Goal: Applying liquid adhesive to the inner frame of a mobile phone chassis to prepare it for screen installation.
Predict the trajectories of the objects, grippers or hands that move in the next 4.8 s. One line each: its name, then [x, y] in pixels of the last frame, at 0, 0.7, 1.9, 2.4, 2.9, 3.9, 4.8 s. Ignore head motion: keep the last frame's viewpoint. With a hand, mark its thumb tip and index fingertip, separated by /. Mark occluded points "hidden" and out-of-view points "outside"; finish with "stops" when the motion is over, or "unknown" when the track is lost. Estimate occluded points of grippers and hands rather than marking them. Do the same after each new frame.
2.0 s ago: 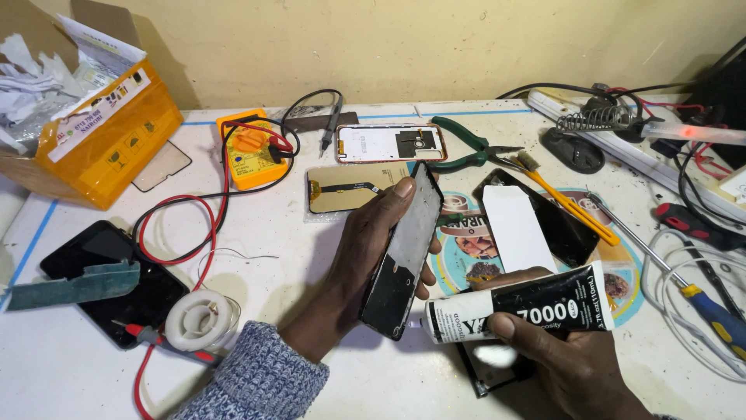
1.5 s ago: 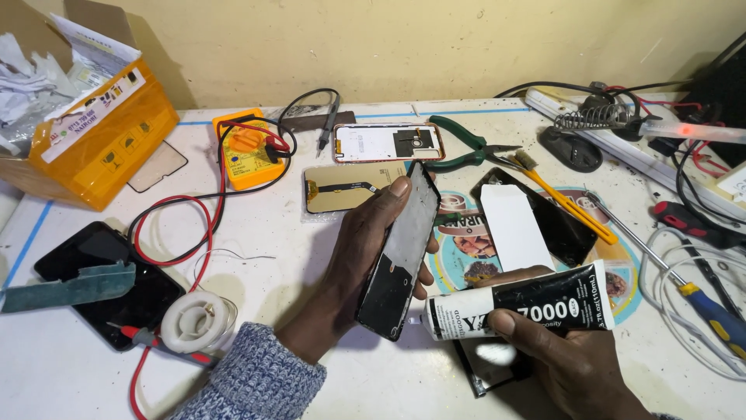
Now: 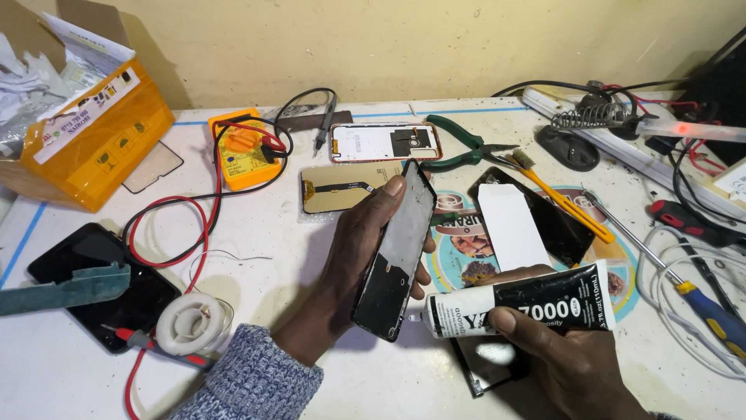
black and white adhesive tube: [519, 303] [521, 300] [521, 297] [521, 298] [521, 301] [528, 294] [530, 292]
left hand: [398, 178]/[430, 211] [397, 179]/[432, 212] [399, 181]/[431, 210] [396, 179]/[431, 208] [398, 181]/[430, 209] [399, 185]/[433, 193] [399, 183]/[433, 199]
right hand: [498, 312]/[487, 282] [500, 306]/[491, 275] [502, 302]/[490, 277] [506, 302]/[499, 282] [500, 306]/[492, 281] [511, 299]/[505, 264] [513, 298]/[513, 274]

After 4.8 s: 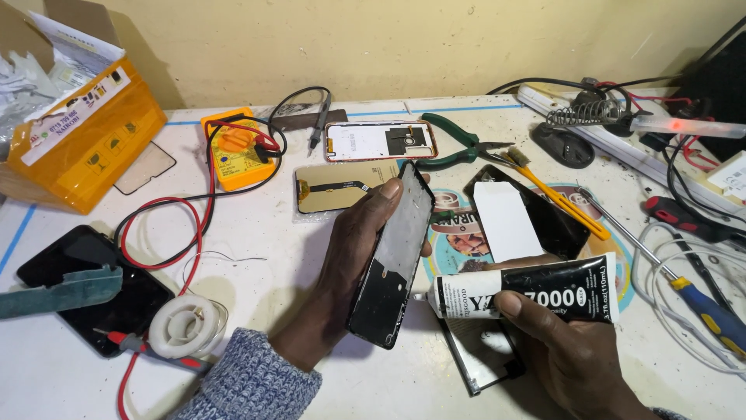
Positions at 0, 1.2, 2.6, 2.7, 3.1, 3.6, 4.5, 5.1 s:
black and white adhesive tube: [525, 291] [527, 287] [528, 288] [528, 286] [528, 284] [531, 281] stops
left hand: [392, 183]/[427, 198] [393, 187]/[431, 193] [395, 186]/[433, 183] [396, 187]/[433, 184] [398, 188]/[432, 191] [397, 190]/[433, 197] [405, 190]/[434, 209] [404, 193]/[438, 203]
right hand: [507, 297]/[508, 273] [510, 289]/[514, 270] [510, 293]/[513, 265] [511, 288]/[515, 261] [513, 286]/[516, 257] [512, 283]/[509, 256] [512, 277]/[520, 248] [513, 275]/[524, 245]

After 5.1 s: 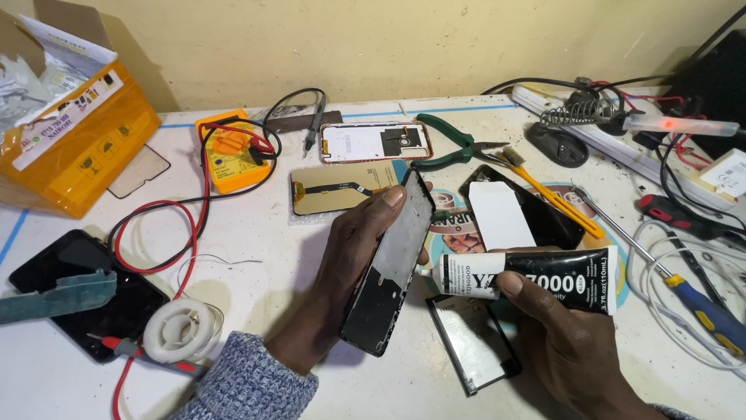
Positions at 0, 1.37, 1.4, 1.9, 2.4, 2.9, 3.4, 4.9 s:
black and white adhesive tube: [527, 276] [531, 273] [531, 274] [532, 272] [531, 272] [531, 272] [548, 258] [533, 265]
right hand: [507, 275]/[518, 244] [510, 269]/[514, 244] [510, 268]/[515, 244] [512, 267]/[517, 239] [512, 266]/[516, 241] [511, 266]/[516, 242] [536, 254]/[522, 245] [515, 266]/[516, 238]

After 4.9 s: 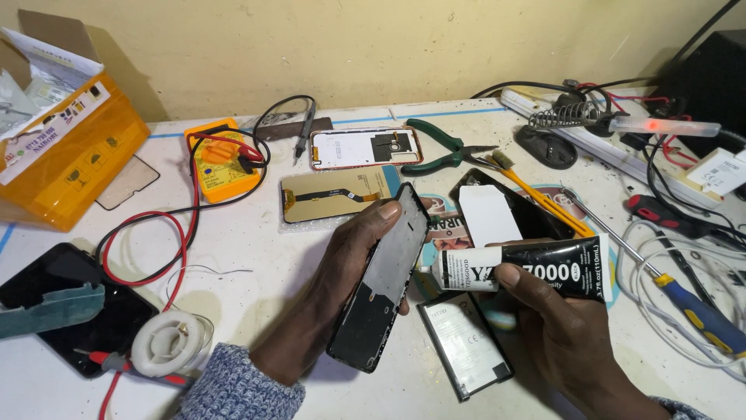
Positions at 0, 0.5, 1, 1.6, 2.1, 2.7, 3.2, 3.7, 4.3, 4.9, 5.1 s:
black and white adhesive tube: [522, 268] [519, 271] [525, 267] [527, 263] [529, 262] [530, 262] [528, 265] [532, 261] [535, 259] stops
left hand: [391, 206]/[421, 219] [392, 207]/[421, 219] [390, 206]/[426, 207] [392, 206]/[432, 209] [392, 207]/[434, 206] [392, 209]/[429, 209] [391, 206]/[433, 206] [390, 206]/[432, 208] [392, 211]/[436, 207] [391, 207]/[433, 209] [392, 209]/[438, 206]
right hand: [505, 270]/[505, 242] [503, 274]/[509, 247] [505, 267]/[508, 239] [507, 260]/[509, 237] [509, 260]/[508, 250] [510, 260]/[510, 251] [508, 265]/[503, 254] [513, 260]/[507, 251] [516, 257]/[506, 251] [518, 253]/[515, 253] [520, 254]/[527, 269]

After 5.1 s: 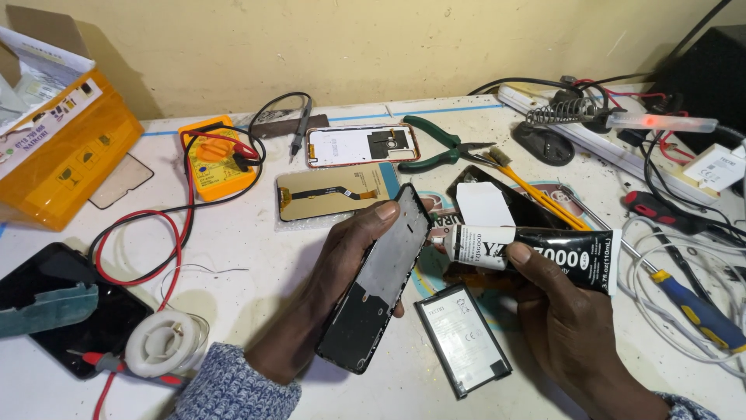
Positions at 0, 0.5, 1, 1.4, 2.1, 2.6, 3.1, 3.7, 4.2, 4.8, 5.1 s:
black and silver phone chassis: [375, 279] [375, 280] [376, 280] [376, 280] [376, 280] [375, 280] [375, 279] [373, 245] [373, 229] [380, 229] [380, 230]
black and white adhesive tube: [535, 252] [536, 251] [539, 248] [537, 251] [535, 253] [535, 253] [535, 253] [546, 244] [550, 242] [555, 245] [555, 246]
left hand: [388, 207]/[435, 204] [388, 208]/[426, 214] [391, 206]/[434, 209] [386, 207]/[431, 209] [389, 206]/[433, 206] [388, 206]/[427, 212] [391, 207]/[433, 210] [345, 181]/[417, 199] [310, 179]/[396, 179] [319, 175]/[421, 189] [337, 182]/[408, 176]
right hand: [517, 251]/[524, 266] [517, 245]/[515, 238] [520, 242]/[533, 257] [516, 246]/[515, 242] [517, 249]/[515, 243] [515, 246]/[487, 232] [515, 247]/[509, 236] [543, 237]/[524, 239] [554, 236]/[524, 234] [562, 236]/[545, 240] [561, 238]/[548, 246]

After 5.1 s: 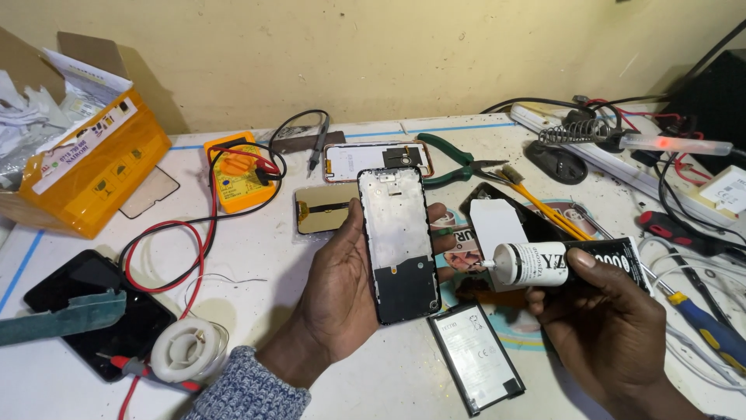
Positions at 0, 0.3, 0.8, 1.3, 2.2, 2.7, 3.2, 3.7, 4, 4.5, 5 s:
black and white adhesive tube: [570, 265] [564, 272] [549, 303] [514, 321] [492, 322] [492, 323] [493, 322] [567, 300] [544, 293] [538, 293] [529, 309]
left hand: [359, 199]/[426, 194] [358, 198]/[435, 208] [347, 199]/[418, 200] [351, 198]/[430, 204] [354, 196]/[443, 217] [355, 197]/[444, 217] [355, 198]/[443, 217] [350, 199]/[428, 207] [350, 198]/[425, 204] [350, 197]/[440, 218] [346, 197]/[437, 216]
right hand: [577, 257]/[563, 265] [568, 272]/[528, 272] [543, 308]/[520, 287] [494, 330]/[478, 292] [468, 329]/[462, 291] [467, 331]/[461, 294] [471, 326]/[461, 293] [551, 308]/[556, 297] [533, 291]/[532, 276] [519, 297]/[516, 277] [514, 308]/[506, 287]

